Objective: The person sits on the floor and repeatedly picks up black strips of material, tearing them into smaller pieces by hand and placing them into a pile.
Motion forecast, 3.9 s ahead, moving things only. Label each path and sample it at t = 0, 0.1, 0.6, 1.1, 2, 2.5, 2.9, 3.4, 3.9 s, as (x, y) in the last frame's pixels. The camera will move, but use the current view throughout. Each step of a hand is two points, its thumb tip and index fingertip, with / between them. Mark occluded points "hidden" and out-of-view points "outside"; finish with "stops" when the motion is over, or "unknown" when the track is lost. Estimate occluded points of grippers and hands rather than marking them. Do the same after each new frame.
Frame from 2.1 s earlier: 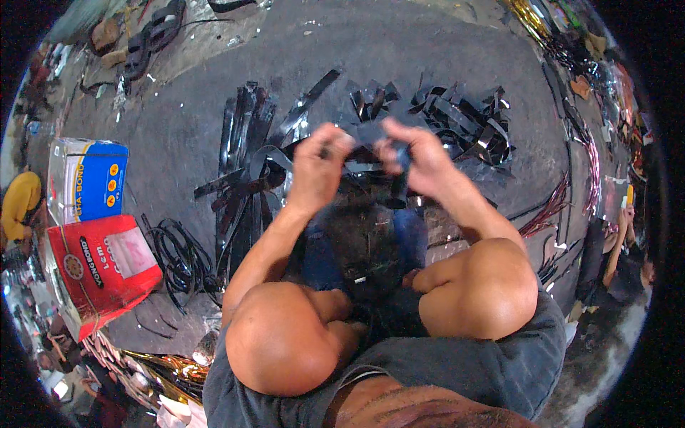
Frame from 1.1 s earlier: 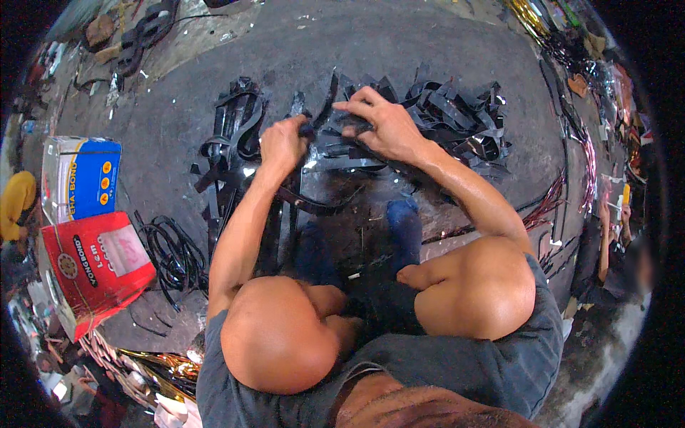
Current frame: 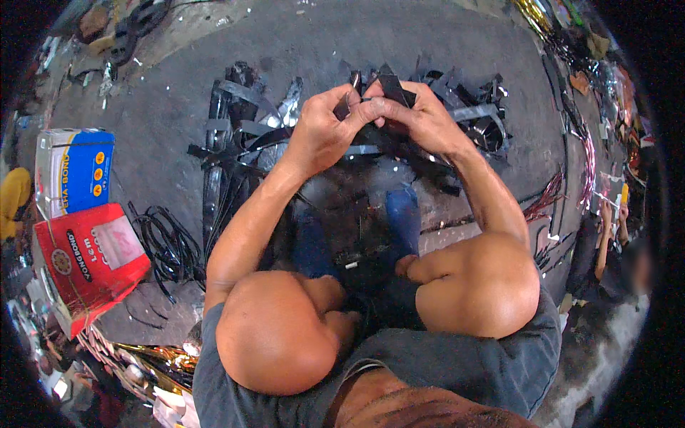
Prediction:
black strip: (345, 107) (346, 120) (203, 184) hidden hidden hidden hidden hidden hidden
black strip: hidden hidden hidden hidden (273, 164) (261, 161) (148, 155) outside (393, 4)
left hand: (378, 107)/(357, 119) (376, 113)/(362, 124) (146, 257)/(150, 256) (308, 168)/(295, 156) (377, 159)/(359, 152) (371, 149)/(361, 150) (83, 158)/(91, 149) unknown
right hand: (373, 103)/(369, 109) (377, 105)/(373, 112) (568, 143)/(562, 136) (384, 195)/(377, 186) (380, 149)/(383, 155) (391, 127)/(385, 135) (583, 100)/(578, 92) outside unknown

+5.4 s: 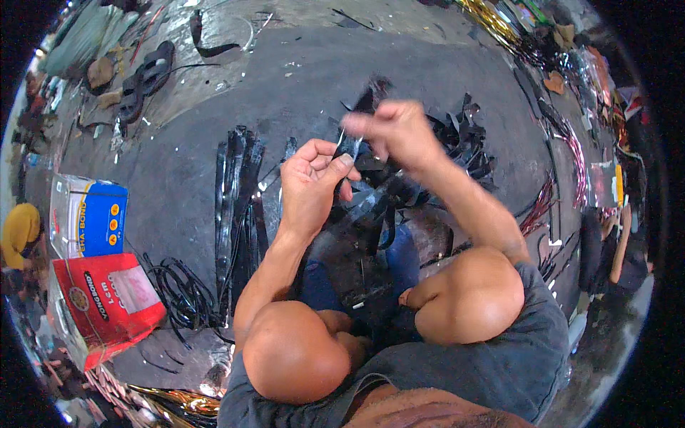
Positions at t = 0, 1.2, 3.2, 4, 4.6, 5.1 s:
black strip: (348, 144) (351, 139) (533, 126) (408, 140) (391, 137) (415, 107)
black strip: hidden hidden hidden hidden (316, 134) (382, 157)
left hand: (347, 155)/(343, 154) (342, 156)/(338, 135) (165, 253)/(171, 247) (220, 175)/(210, 173) (309, 145)/(310, 150) (363, 185)/(348, 166)
right hand: (358, 115)/(361, 123) (373, 107)/(376, 127) (568, 134)/(561, 127) (384, 144)/(387, 147) (357, 146)/(361, 149) (376, 113)/(392, 120)

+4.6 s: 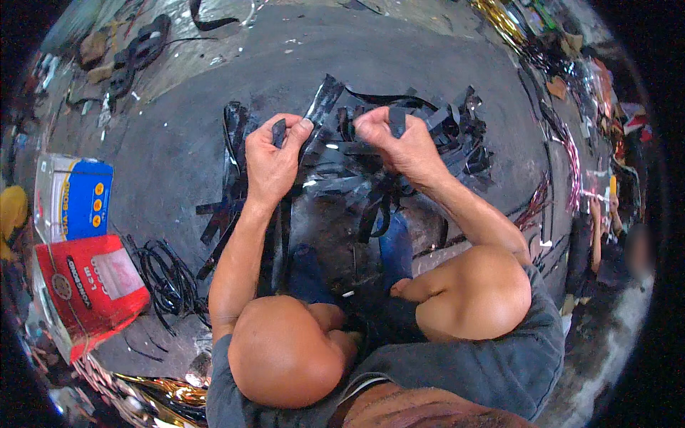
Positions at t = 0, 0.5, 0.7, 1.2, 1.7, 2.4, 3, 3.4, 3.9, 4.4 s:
black strip: (397, 122) (425, 93) (405, 121) hidden hidden hidden hidden hidden hidden hidden
black strip: (316, 112) (387, 142) (364, 146) (376, 103) (354, 112) (272, 204) (296, 144) (484, 140) (418, 121) hidden
black strip: hidden hidden hidden hidden hidden hidden hidden (220, 156) (213, 152) (369, 104)
left hand: (308, 124)/(308, 129) (365, 170)/(350, 149) (376, 169)/(352, 148) (330, 147)/(332, 133) (315, 146)/(334, 104) (354, 162)/(347, 176) (205, 182)/(208, 167) (143, 159)/(141, 176) (214, 151)/(207, 154) (346, 134)/(346, 140)
right hand: (360, 128)/(363, 131) (383, 95)/(400, 104) (359, 125)/(375, 135) (447, 47)/(444, 63) (384, 101)/(385, 112) (358, 150)/(362, 159) (444, 101)/(424, 101) (542, 113)/(535, 119) (396, 117)/(398, 116) (342, 109)/(344, 107)

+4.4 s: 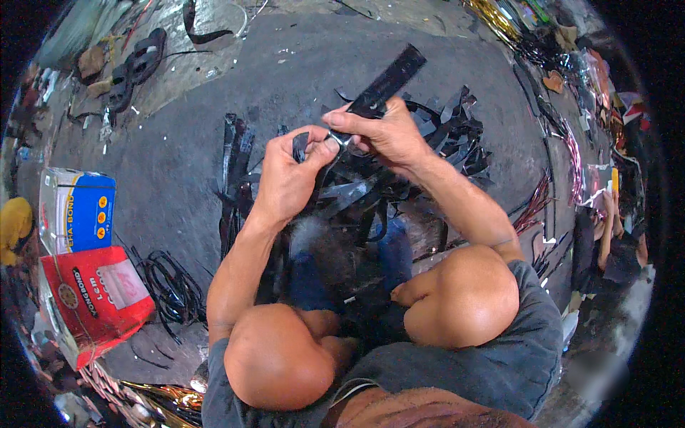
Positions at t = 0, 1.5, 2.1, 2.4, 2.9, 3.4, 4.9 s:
black strip: (359, 112) (270, 204) (191, 219) (202, 218) (408, 110) (404, 181) hidden
black strip: hidden hidden hidden hidden hidden (276, 191) (303, 143)
left hand: (336, 144)/(337, 149) (355, 147)/(343, 167) (121, 245)/(123, 236) (173, 161)/(179, 160) (381, 191)/(367, 127) (280, 224)/(271, 221) (261, 176)/(266, 167)
right hand: (330, 119)/(334, 117) (350, 142)/(355, 149) (552, 113)/(542, 106) (400, 87)/(398, 59) outside (441, 125)/(446, 120) (363, 105)/(349, 124)

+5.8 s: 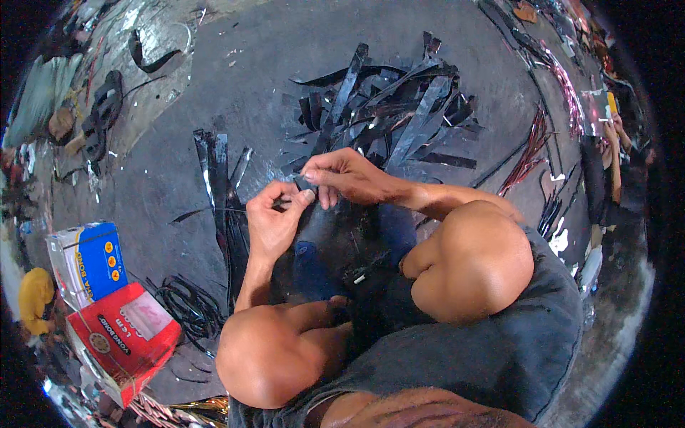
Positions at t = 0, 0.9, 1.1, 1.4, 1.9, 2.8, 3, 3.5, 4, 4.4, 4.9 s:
black strip: (303, 186) (205, 252) (184, 244) (277, 155) (396, 139) hidden hidden hidden hidden hidden hidden
black strip: hidden hidden hidden hidden hidden (295, 144) (311, 128) (294, 162) (301, 134) (287, 120) (279, 156)
left hand: (306, 192)/(300, 201) (141, 298)/(141, 292) (161, 251)/(163, 243) (283, 163)/(264, 134) (346, 220)/(344, 207) (303, 148)/(301, 154) (307, 154)/(305, 161) (297, 167)/(294, 172) (282, 197)/(268, 184) (273, 147)/(266, 146) (284, 146)/(265, 142)
right hand: (309, 177)/(312, 194) (536, 89)/(528, 84) (484, 45)/(479, 44) (280, 215)/(288, 187) (447, 57)/(451, 66) (292, 133)/(319, 134) (329, 44)/(339, 56) (290, 127)/(301, 132) (334, 51)/(343, 59) (360, 12)/(352, 20) (297, 125)/(296, 133)

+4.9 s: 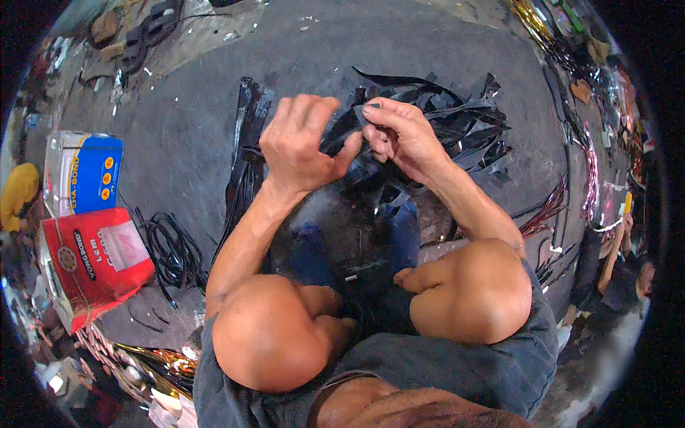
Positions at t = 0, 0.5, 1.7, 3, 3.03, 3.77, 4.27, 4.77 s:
black strip: (342, 131) (287, 155) (416, 117) (377, 120) (380, 121) (430, 134) (433, 136) (442, 127)
black strip: hidden hidden (254, 134) (345, 110) (352, 112) (362, 119) (369, 110) (373, 131)
left hand: (354, 124)/(339, 112) (346, 152)/(345, 163) (252, 148)/(238, 145) (332, 132)/(332, 128) (335, 135)/(335, 132) (323, 126)/(334, 113) (325, 124)/(342, 113) (342, 121)/(327, 123)
right hand: (370, 110)/(364, 117) (362, 145)/(354, 150) (400, 125)/(400, 122) (341, 132)/(351, 138) (343, 131)/(354, 138) (433, 76)/(408, 101) (425, 84)/(411, 107) (413, 98)/(412, 108)

